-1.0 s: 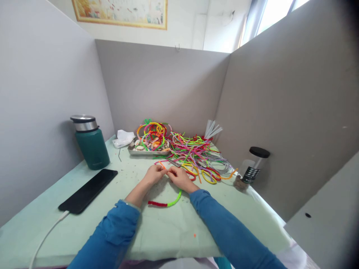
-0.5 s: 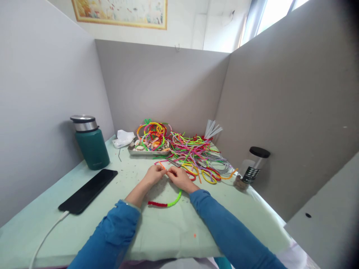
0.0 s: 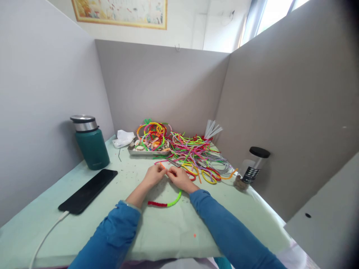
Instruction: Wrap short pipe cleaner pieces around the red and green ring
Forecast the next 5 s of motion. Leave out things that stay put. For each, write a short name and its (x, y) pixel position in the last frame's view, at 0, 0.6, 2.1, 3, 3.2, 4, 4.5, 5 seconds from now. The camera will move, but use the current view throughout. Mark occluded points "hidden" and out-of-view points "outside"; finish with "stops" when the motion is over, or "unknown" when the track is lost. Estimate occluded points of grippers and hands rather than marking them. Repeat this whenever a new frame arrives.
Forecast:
short orange pipe cleaner: (164, 168) (165, 169) (167, 172) (167, 172) (167, 172) (164, 176) stops

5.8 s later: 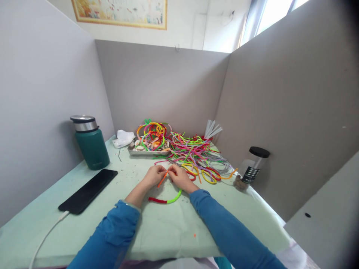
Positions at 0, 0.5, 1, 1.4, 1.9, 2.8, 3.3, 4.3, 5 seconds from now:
short orange pipe cleaner: (164, 178) (164, 179) (167, 175) (166, 170) stops

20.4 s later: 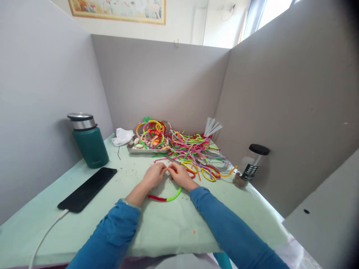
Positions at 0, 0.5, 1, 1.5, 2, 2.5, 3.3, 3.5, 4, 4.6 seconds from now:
short orange pipe cleaner: (167, 168) (167, 168) (167, 169) (164, 176) (163, 175) (164, 175) (164, 175) (163, 176) (165, 174) (167, 177)

